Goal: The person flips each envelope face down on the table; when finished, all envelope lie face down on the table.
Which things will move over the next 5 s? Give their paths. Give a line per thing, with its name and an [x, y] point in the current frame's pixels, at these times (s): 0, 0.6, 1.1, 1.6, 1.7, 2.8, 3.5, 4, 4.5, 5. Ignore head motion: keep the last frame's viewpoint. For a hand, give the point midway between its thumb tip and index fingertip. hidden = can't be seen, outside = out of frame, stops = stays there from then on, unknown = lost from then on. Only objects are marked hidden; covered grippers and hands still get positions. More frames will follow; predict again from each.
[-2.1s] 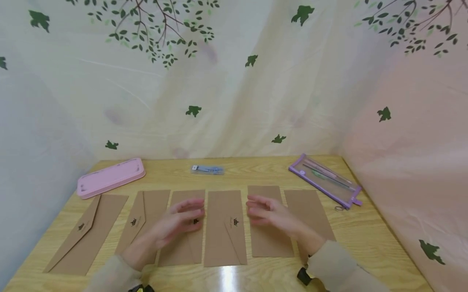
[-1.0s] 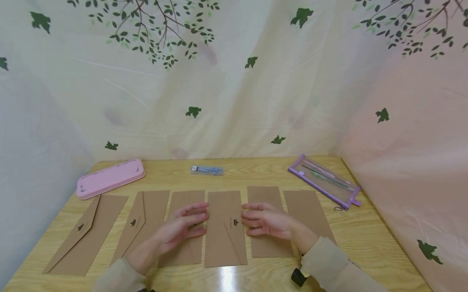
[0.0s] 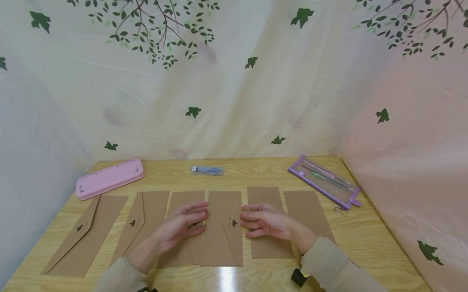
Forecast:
left hand: [207, 209] [206, 208] [205, 206] [204, 210] [204, 210] [207, 209] [206, 208] [210, 205] [215, 206] [219, 207]

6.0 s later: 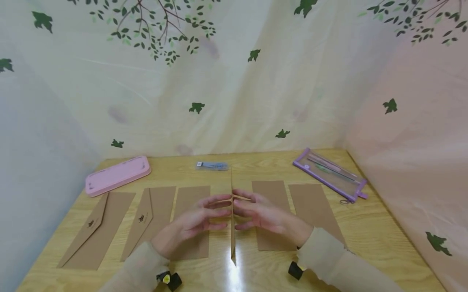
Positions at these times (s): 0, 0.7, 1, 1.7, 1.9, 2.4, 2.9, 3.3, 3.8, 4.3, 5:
left hand: [230, 204] [230, 205] [230, 206] [227, 206] [225, 206] [221, 205] [218, 204] [217, 204] stops
right hand: [234, 197] [235, 196] [235, 197] [235, 197] [238, 195] [244, 194] [245, 197] [247, 197] [249, 198] stops

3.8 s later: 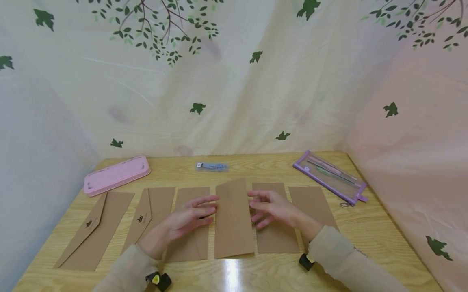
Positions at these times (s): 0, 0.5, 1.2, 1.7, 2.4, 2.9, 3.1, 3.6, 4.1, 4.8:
left hand: [216, 204] [215, 204] [214, 204] [208, 197] [177, 191] [176, 196] stops
right hand: [249, 200] [250, 202] [250, 203] [247, 197] [220, 192] [210, 196] [207, 196] stops

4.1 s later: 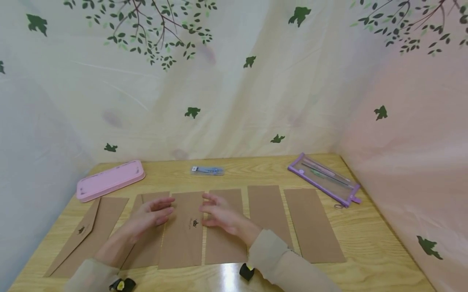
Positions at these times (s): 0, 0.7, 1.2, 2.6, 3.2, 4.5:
left hand: [175, 203] [173, 203] [172, 203] [166, 200] [167, 195] [174, 195]
right hand: [201, 202] [199, 202] [199, 202] [200, 201] [198, 200] [190, 204]

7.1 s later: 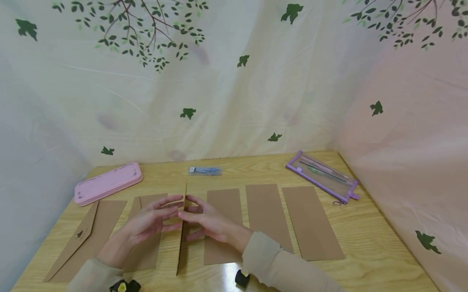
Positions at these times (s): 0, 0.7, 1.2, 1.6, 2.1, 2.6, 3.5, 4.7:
left hand: [181, 203] [176, 204] [169, 205] [166, 205] [165, 205] [165, 204] [114, 216] [124, 219]
right hand: [183, 204] [189, 205] [197, 206] [202, 208] [203, 210] [200, 211] [166, 213] [153, 222]

